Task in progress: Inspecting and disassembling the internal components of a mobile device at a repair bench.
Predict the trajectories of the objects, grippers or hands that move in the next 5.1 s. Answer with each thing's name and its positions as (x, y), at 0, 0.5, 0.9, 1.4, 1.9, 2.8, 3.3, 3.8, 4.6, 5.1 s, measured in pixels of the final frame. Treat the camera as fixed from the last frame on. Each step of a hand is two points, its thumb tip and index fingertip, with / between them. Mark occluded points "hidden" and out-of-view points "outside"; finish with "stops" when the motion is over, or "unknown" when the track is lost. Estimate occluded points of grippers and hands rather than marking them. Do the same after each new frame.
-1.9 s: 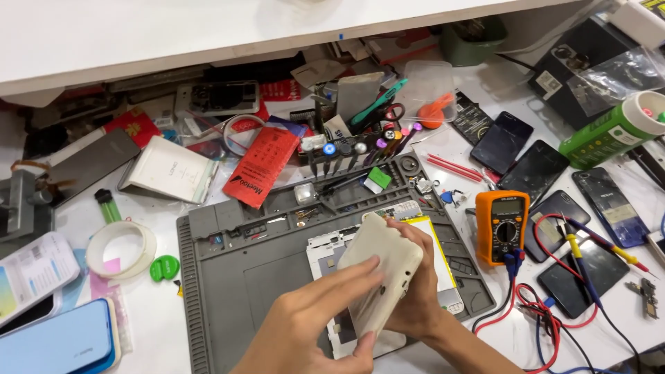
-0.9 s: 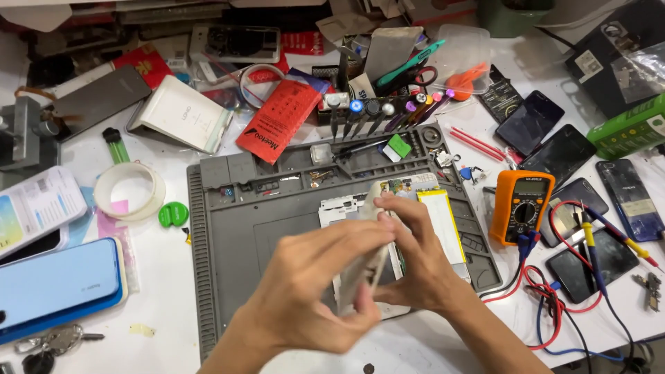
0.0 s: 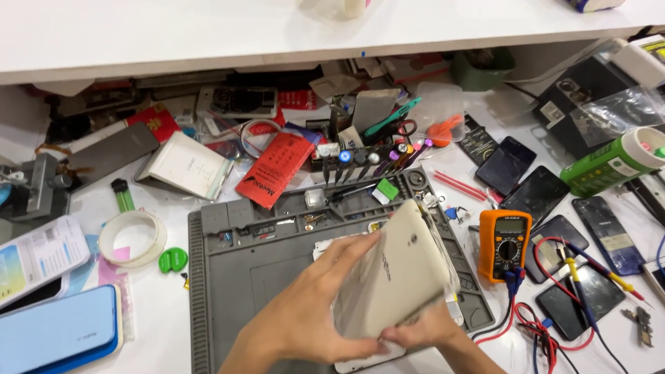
white tablet back cover: (391, 276) (350, 273) (305, 280) (293, 272) (292, 274) (291, 274) (290, 282) (296, 280) (255, 258) (257, 257)
tablet body with circuit board and wide orange ribbon: (442, 260) (386, 277) (376, 273) (371, 271) (374, 279) (374, 277) (378, 292) (393, 298) (398, 300) (395, 306)
left hand: (382, 351)/(382, 234) (353, 293)/(353, 245) (273, 288)/(319, 272) (268, 288)/(318, 266) (257, 282)/(299, 264) (248, 282)/(311, 257) (243, 283)/(313, 264) (252, 283)/(309, 258) (217, 268)/(263, 229) (214, 268)/(266, 234)
right hand: (388, 332)/(400, 269) (425, 273)/(380, 258) (413, 252)/(369, 257) (407, 255)/(379, 254) (404, 280)/(386, 274) (411, 275)/(377, 263) (392, 307)/(387, 281) (395, 305)/(377, 267) (399, 307)/(389, 279) (393, 310)/(388, 281)

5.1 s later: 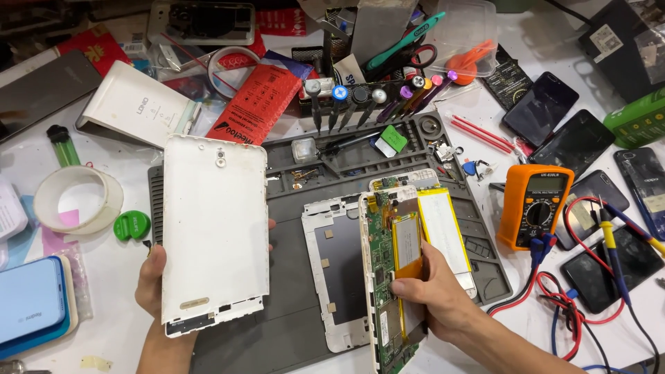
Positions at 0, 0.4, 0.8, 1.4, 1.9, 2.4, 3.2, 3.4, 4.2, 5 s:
white tablet back cover: (216, 231) (215, 228) (216, 226) (203, 291) (230, 293) (221, 291) stops
tablet body with circuit board and wide orange ribbon: (396, 276) (395, 270) (390, 276) (407, 259) (391, 259) (360, 271) (357, 277) (356, 276) (356, 277) (374, 263)
left hand: (154, 248)/(233, 197) (160, 265)/(230, 211) (172, 257)/(216, 218) (185, 249)/(192, 235) (214, 271)/(165, 287) (336, 278)/(325, 256) (333, 287)/(331, 265) (336, 288)/(328, 270) (349, 299)/(329, 269) (333, 284)/(332, 280)
right hand: (394, 285)/(388, 247) (393, 281)/(389, 243) (386, 286)/(391, 247) (404, 265)/(403, 230) (392, 262)/(396, 228) (368, 279)/(369, 243) (368, 282)/(367, 250) (367, 283)/(367, 248) (367, 295)/(370, 253) (364, 308)/(400, 248)

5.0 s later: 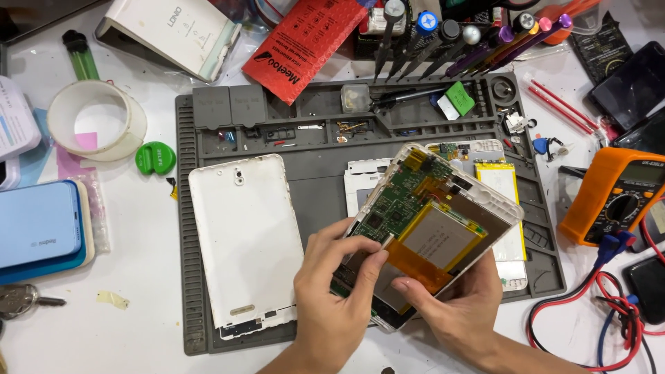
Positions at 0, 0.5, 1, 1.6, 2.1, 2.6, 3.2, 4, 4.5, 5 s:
tablet body with circuit board and wide orange ribbon: (424, 237) (434, 246) (436, 245) (439, 248) (443, 273) (439, 233) (420, 254) (405, 256) (400, 260) (347, 239)
left hand: (378, 254)/(377, 249) (382, 257)/(380, 256) (381, 260)/(383, 263) (384, 258)/(381, 261) (379, 266)/(383, 272) (385, 263)/(387, 252) (399, 298)/(389, 259) (399, 275)/(384, 256) (381, 257)/(383, 226) (324, 239)/(327, 204)
right hand: (403, 283)/(451, 224) (402, 296)/(464, 248) (401, 294)/(471, 244) (402, 300)/(469, 250) (403, 311)/(409, 263) (413, 281)/(463, 240) (436, 266)/(415, 212) (406, 270)/(420, 223) (437, 288)/(415, 235) (420, 349)/(377, 306)

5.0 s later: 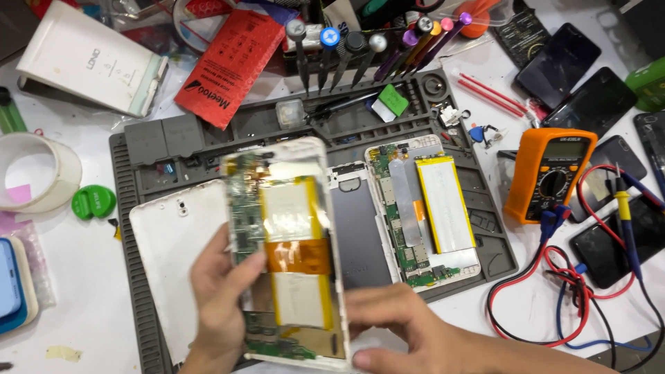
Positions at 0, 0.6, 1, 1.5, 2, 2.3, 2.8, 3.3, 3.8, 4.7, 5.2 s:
tablet body with circuit board and wide orange ribbon: (289, 255) (264, 233) (273, 237) (274, 238) (276, 238) (277, 239) (276, 237) (274, 236) (274, 238) (280, 239) (289, 245)
loose silver battery with yellow edges: (445, 205) (442, 201) (471, 187) (460, 226) (449, 229) (430, 231) (430, 231) (438, 233) (454, 215) (440, 211) (437, 223)
thin silver metal strip: (405, 203) (405, 203) (405, 203) (405, 203) (405, 203) (366, 218) (395, 165) (380, 125) stops
left hand: (263, 259)/(267, 223) (238, 233)/(239, 204) (248, 234)/(247, 208) (251, 235)/(250, 208) (252, 236)/(252, 209) (254, 237)/(253, 213) (250, 234)/(251, 210) (251, 235)/(252, 210) (258, 235)/(254, 217) (263, 237)/(259, 227) (275, 243)/(269, 244)
right hand: (351, 356)/(314, 319) (422, 220)/(457, 156) (477, 180)/(474, 182) (460, 211)/(459, 171) (450, 216)/(457, 169) (398, 230)/(413, 212) (414, 169)/(425, 172) (423, 220)/(456, 158) (442, 203)/(465, 142) (427, 199)/(476, 130) (394, 226)/(422, 158)

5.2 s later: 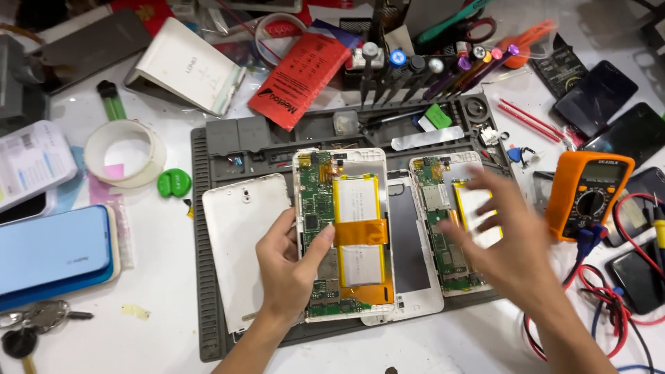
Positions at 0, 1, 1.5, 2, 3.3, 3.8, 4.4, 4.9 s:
tablet body with circuit board and wide orange ribbon: (345, 234) (372, 244) stops
left hand: (334, 230)/(327, 232) (353, 243)/(352, 230) (352, 243)/(351, 229) (352, 244)/(350, 231) (351, 243)/(349, 234) (352, 242)/(348, 236) (352, 243)/(348, 235) (351, 245)/(346, 242)
right hand: (439, 228)/(469, 168) (378, 247)/(382, 205) (377, 247)/(381, 207) (375, 248)/(384, 207) (368, 248)/(376, 218) (368, 248)/(376, 217) (367, 250)/(377, 216) (363, 251)/(374, 220)

